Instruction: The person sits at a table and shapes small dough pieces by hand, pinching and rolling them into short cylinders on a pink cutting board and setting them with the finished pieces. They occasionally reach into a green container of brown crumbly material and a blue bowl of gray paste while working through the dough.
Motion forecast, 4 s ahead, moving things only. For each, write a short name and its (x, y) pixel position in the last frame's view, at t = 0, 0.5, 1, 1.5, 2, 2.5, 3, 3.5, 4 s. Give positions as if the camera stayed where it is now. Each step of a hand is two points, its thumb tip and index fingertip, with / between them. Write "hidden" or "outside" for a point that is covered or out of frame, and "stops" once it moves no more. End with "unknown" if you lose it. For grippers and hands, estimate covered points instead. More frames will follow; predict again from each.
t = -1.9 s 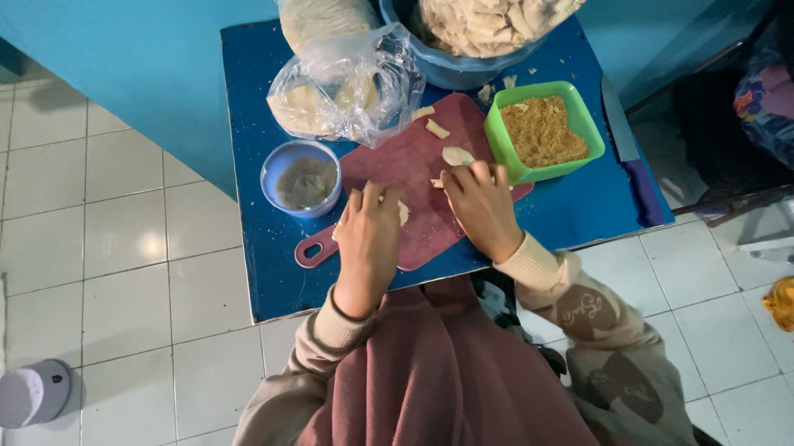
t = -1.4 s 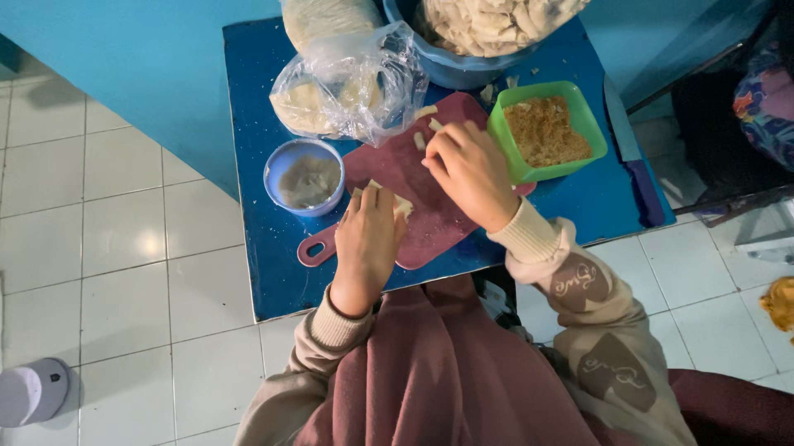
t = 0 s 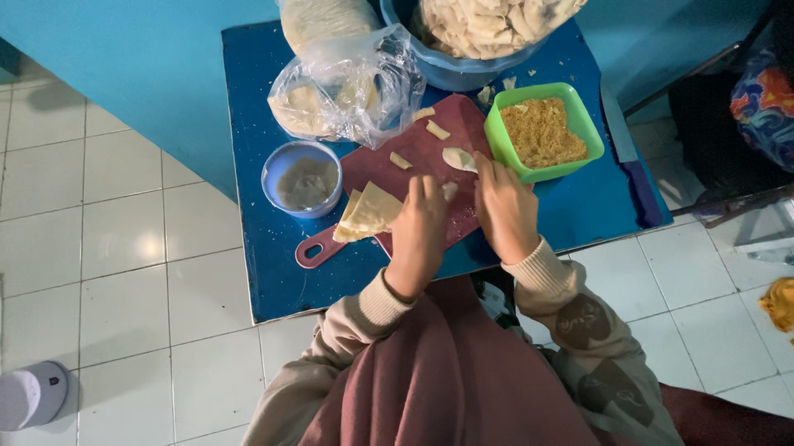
white plastic spoon: (468, 162) (458, 176) (461, 188) (470, 165) (466, 177) stops
thin pale dough wrapper: (447, 192) (448, 203) (444, 206) (447, 203) (443, 204) (444, 204) (443, 206) (437, 209) (436, 209)
left hand: (441, 192)/(434, 192) (438, 231)/(446, 210) (438, 237)/(453, 211) (436, 238)/(450, 217) (434, 234)/(443, 218) (435, 235)/(443, 216) (433, 237)/(442, 217) (417, 222)/(408, 208) (421, 219)/(410, 207)
right hand: (480, 181)/(478, 157) (480, 192)/(459, 175) (468, 205)/(448, 190) (474, 186)/(469, 178) (480, 186)/(480, 183) (522, 156)/(520, 149) (525, 140)/(527, 144) (446, 195)/(451, 192) (437, 214)/(436, 208)

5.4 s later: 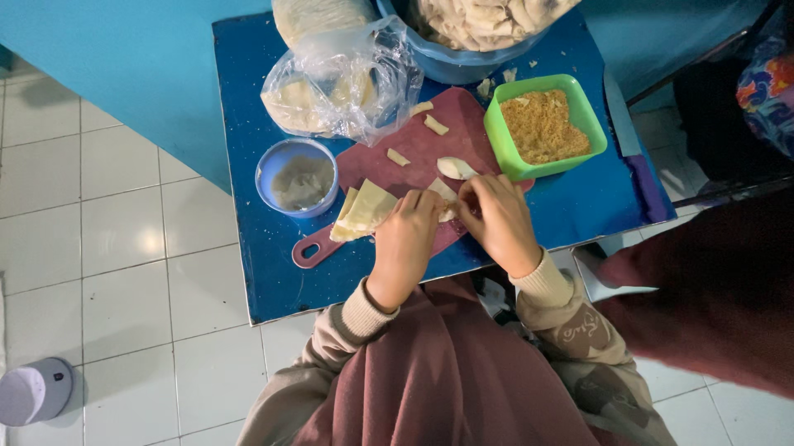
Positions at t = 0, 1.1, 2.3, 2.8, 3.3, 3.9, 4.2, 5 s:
thin pale dough wrapper: (443, 201) (437, 200) (441, 192) (438, 189) (436, 187) (416, 193) (414, 190) (393, 140)
thin pale dough wrapper: hidden hidden hidden hidden hidden (342, 208) (342, 208) (353, 189)
left hand: (437, 209)/(435, 206) (433, 222)/(434, 206) (431, 201)/(429, 192) (429, 198)/(431, 190) (430, 201)/(428, 191) (411, 205)/(412, 195) (406, 193)/(399, 174) (373, 207)/(365, 199)
right hand: (458, 206)/(464, 198) (453, 223)/(442, 206) (446, 211)/(444, 194) (448, 203)/(444, 190) (443, 198)/(443, 185) (433, 201)/(422, 187) (434, 207)/(418, 179) (408, 156)/(397, 127)

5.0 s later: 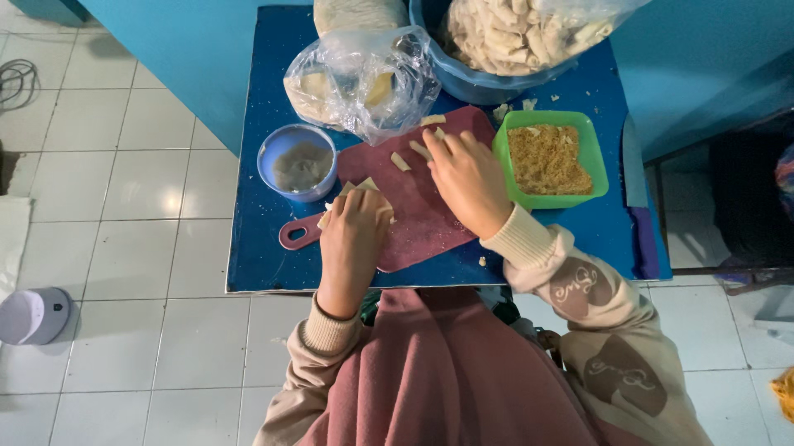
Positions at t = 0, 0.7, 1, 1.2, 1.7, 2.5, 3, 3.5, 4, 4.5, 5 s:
white plastic spoon: (468, 188) (468, 188) (468, 188) (468, 188) (463, 188) (451, 187) (446, 192) (453, 168) (452, 190) (415, 187) (415, 187)
thin pale dough wrapper: (371, 190) (378, 201) (374, 206) (369, 203) (397, 208) (437, 215) (434, 216) (434, 215) (429, 218) (424, 218) (385, 215)
left hand: (387, 211)/(381, 201) (375, 201)/(374, 195) (363, 194)/(360, 188) (355, 188)/(353, 182) (434, 197)/(431, 196) (418, 233)/(422, 222) (418, 233)/(421, 223) (424, 235)/(423, 224) (420, 237)/(418, 226) (414, 233)/(410, 225) (379, 229)/(370, 218)
right hand: (432, 169)/(427, 138) (404, 233)/(382, 211) (405, 242)/(378, 217) (404, 240)/(377, 215) (472, 208)/(472, 183) (463, 205)/(444, 188) (454, 209)/(433, 191) (462, 193)/(456, 182) (459, 215)/(457, 206) (514, 168)/(508, 151) (465, 173)/(455, 166)

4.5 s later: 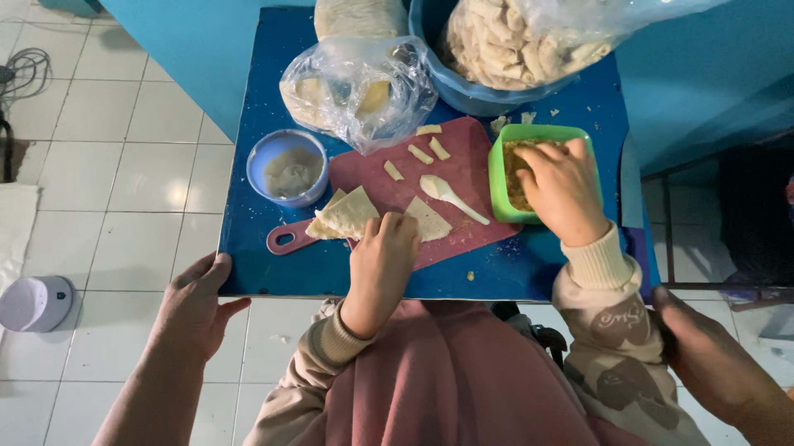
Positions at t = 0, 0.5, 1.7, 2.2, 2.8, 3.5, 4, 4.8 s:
thin pale dough wrapper: (427, 221) (389, 216) (405, 220) (406, 223) (399, 222) (401, 221) (401, 219) (403, 225)
left hand: (417, 235)/(413, 227) (382, 229)/(373, 219) (392, 244)/(393, 227) (381, 239)/(380, 226) (386, 234)/(373, 234) (394, 233)/(379, 219) (392, 229)/(387, 219) (396, 236)/(391, 220)
right hand: (521, 173)/(514, 157) (470, 177)/(461, 169) (471, 184)/(470, 177) (468, 180)/(471, 177) (408, 230)/(405, 222) (415, 221)/(418, 213) (415, 225)/(425, 215) (413, 232)/(410, 222)

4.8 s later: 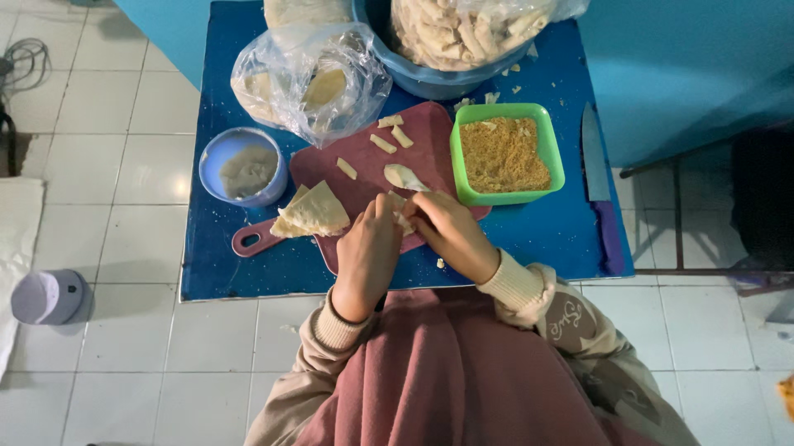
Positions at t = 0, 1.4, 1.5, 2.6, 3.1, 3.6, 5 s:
thin pale dough wrapper: (403, 214) (425, 215) (425, 216) (421, 208) (424, 215) (414, 205) (438, 167)
thin pale dough wrapper: (316, 209) (316, 209) (316, 209) (316, 209) (316, 209) (316, 209) (354, 211)
left hand: (397, 226)/(392, 209) (425, 221)/(419, 216) (422, 219)/(417, 213) (417, 212)/(414, 203) (412, 227)/(418, 214) (387, 218)/(390, 187) (364, 195)/(360, 199)
right hand: (414, 222)/(410, 212) (434, 223)/(434, 218) (432, 222)/(434, 216) (433, 224)/(429, 211) (431, 226)/(429, 214) (434, 220)/(422, 196) (385, 238)/(370, 219)

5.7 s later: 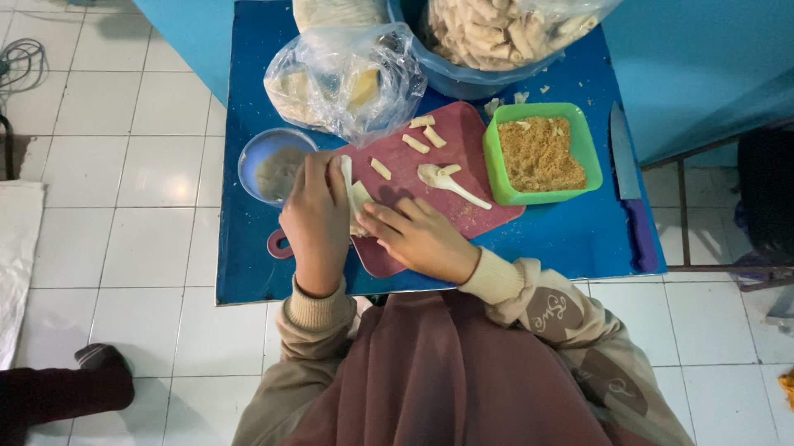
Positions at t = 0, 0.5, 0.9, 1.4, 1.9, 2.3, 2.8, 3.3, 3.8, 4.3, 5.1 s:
thin pale dough wrapper: (350, 181) (361, 178) (363, 175) (365, 159) (399, 183) (422, 199) (424, 201) (425, 211) (420, 214) (420, 213) (429, 213)
left hand: (338, 161)/(334, 160) (352, 155)/(349, 152) (354, 154)/(351, 150) (356, 150)/(353, 147) (408, 184)/(399, 192) (435, 222)/(435, 214) (425, 237)/(439, 215) (400, 217)/(389, 211) (408, 226)/(392, 216) (407, 225)/(393, 215) (425, 221)/(421, 215)
right hand: (383, 245)/(359, 217) (382, 239)/(364, 218) (383, 238)/(367, 218) (381, 234)/(370, 217) (516, 142)/(515, 139) (514, 165)/(513, 159) (513, 170)/(514, 163) (528, 148)/(530, 153) (421, 215)/(425, 209) (424, 221)/(425, 213) (444, 217)/(452, 211)

